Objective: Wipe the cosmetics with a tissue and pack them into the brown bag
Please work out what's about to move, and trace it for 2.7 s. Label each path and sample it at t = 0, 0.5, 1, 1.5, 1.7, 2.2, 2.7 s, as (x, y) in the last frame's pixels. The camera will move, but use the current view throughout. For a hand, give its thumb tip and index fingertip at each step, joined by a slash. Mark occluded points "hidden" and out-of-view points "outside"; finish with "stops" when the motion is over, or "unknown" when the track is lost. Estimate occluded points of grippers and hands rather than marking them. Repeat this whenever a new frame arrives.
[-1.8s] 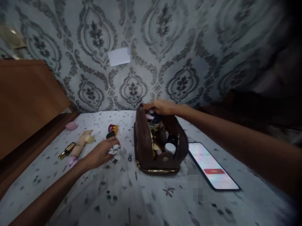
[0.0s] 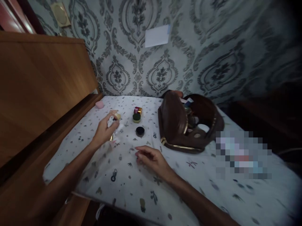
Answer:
white tissue: (115, 125) (139, 134) (140, 138) (140, 142) (142, 147) (146, 157) hidden
black and gold cosmetic tube: (112, 134) (141, 146) (144, 142) (151, 145) (154, 145) (156, 154) hidden
left hand: (117, 121)/(116, 121) (141, 125)/(139, 131) unknown
right hand: (137, 154)/(133, 149) (147, 153)/(142, 144) (153, 147)/(147, 144) (150, 147)/(150, 144) (153, 146)/(150, 141) (205, 136)/(199, 127) (207, 152)/(198, 144)

